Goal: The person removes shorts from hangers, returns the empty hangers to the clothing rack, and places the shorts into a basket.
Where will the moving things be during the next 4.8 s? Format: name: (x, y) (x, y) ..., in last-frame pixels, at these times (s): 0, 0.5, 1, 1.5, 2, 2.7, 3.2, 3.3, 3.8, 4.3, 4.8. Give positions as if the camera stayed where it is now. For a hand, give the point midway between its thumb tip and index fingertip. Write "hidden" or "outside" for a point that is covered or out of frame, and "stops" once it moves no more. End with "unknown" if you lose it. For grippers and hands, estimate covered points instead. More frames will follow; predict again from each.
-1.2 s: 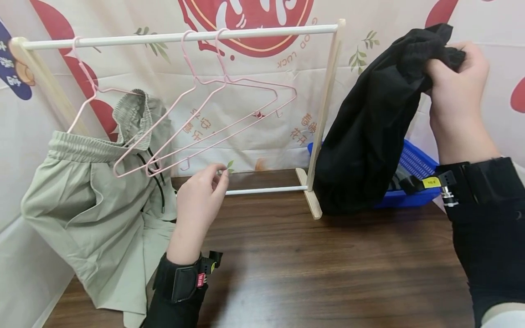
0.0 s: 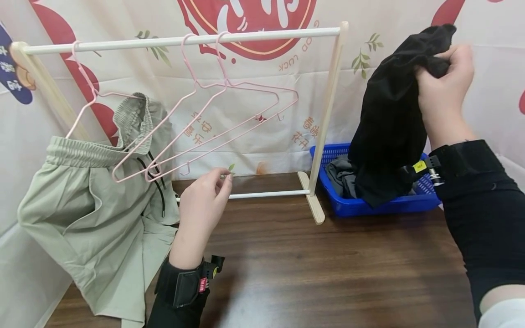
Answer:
black shorts: hidden (384, 146) (371, 162) (364, 171) (365, 173) (364, 171) (376, 170) stops
left hand: (238, 175) (239, 175) (240, 176) (245, 177) (249, 181) (241, 180) (232, 179) (229, 178) (209, 175) (182, 175) (143, 171)

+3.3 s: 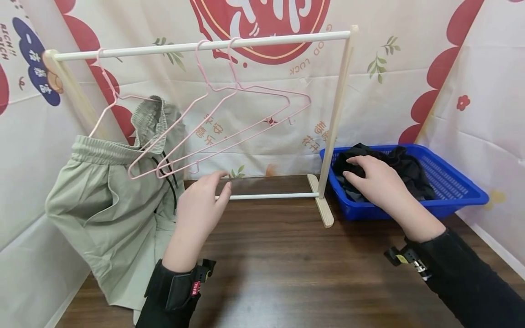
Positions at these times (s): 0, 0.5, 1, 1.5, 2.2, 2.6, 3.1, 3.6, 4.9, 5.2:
light green shorts: (117, 205) (117, 205) (117, 205) (117, 205) (117, 205) (117, 205) (117, 205) (127, 208) (127, 206) (129, 201)
pink hanger: (119, 119) (119, 119) (119, 119) (119, 119) (119, 119) (119, 119) (119, 119) (120, 122) (113, 121) (108, 116)
left hand: (237, 179) (219, 176) (192, 175) (157, 171) (130, 160) (128, 153) (120, 137) (101, 141) (86, 145) (81, 148)
right hand: (352, 166) (334, 172) (321, 179) (315, 184) (310, 188) (309, 190) (305, 194) (294, 201) (284, 208) (285, 209)

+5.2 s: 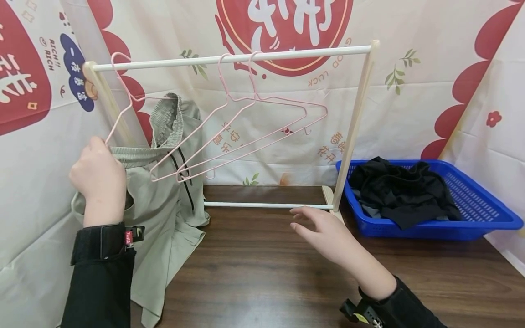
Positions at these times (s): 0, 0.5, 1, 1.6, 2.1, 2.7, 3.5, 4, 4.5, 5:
light green shorts: (149, 202) (156, 202) (159, 212) (167, 218) (177, 215) (190, 214) (200, 215) (208, 217) (210, 219) (212, 219)
pink hanger: (135, 122) (136, 123) (156, 137) (175, 157) (187, 168) (199, 174) (211, 183) (218, 189) (221, 191) (221, 192)
left hand: (110, 150) (115, 154) (131, 164) (148, 175) (159, 182) (169, 186) (189, 193) (198, 195) (205, 194) (206, 195)
right hand: (297, 218) (298, 220) (299, 220) (301, 218) (303, 216) (308, 209) stops

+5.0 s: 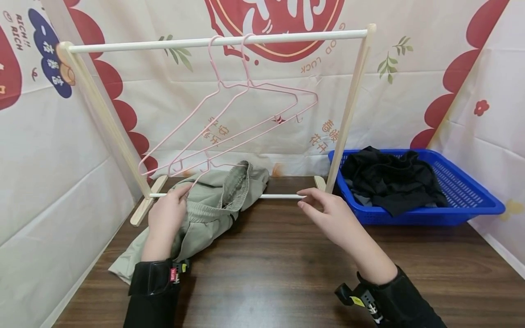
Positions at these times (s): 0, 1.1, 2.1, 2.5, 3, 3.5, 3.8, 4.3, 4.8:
light green shorts: (203, 211) (211, 215) (219, 216) (219, 217) (219, 217) (221, 216) (224, 216) (231, 222) (240, 228)
pink hanger: (212, 184) (221, 187) (240, 191) (243, 192) (245, 192) (245, 192) (247, 193) (238, 194) (241, 199)
left hand: (197, 188) (209, 193) (229, 201) (230, 202) (229, 203) (230, 204) (229, 204) (222, 202) (224, 205)
right hand: (305, 199) (307, 200) (309, 199) (304, 198) (293, 173) (285, 170) (284, 171) (283, 173) (293, 183)

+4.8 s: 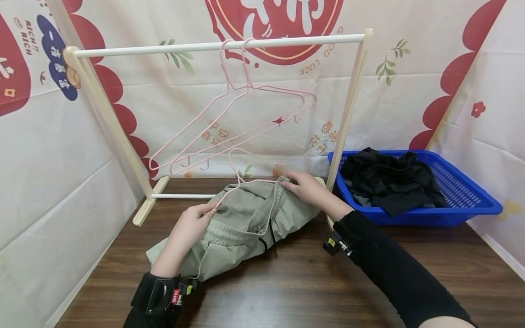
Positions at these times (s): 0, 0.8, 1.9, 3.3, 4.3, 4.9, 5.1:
light green shorts: (240, 228) (250, 228) (265, 235) (272, 236) (274, 231) stops
pink hanger: (242, 200) (256, 201) (275, 207) (293, 210) (304, 205) (307, 202) (308, 201)
left hand: (225, 205) (232, 204) (243, 201) (248, 208) (222, 196) stops
right hand: (293, 184) (304, 189) (294, 191) (302, 192) (322, 187) (334, 185) (335, 184)

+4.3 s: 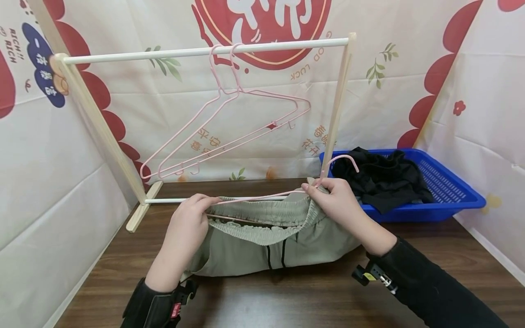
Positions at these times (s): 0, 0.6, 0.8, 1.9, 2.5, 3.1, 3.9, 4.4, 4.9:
pink hanger: (299, 210) (303, 206) (303, 205) (296, 205) (290, 199) (273, 189) (259, 187) (251, 187) (245, 190)
left hand: (217, 204) (211, 204) (214, 202) (226, 202) (212, 197) (191, 191) (176, 191) (165, 191) (156, 196)
right hand: (317, 191) (328, 188) (330, 187) (312, 186) (315, 186) (320, 186) (329, 188) (335, 192) (338, 193)

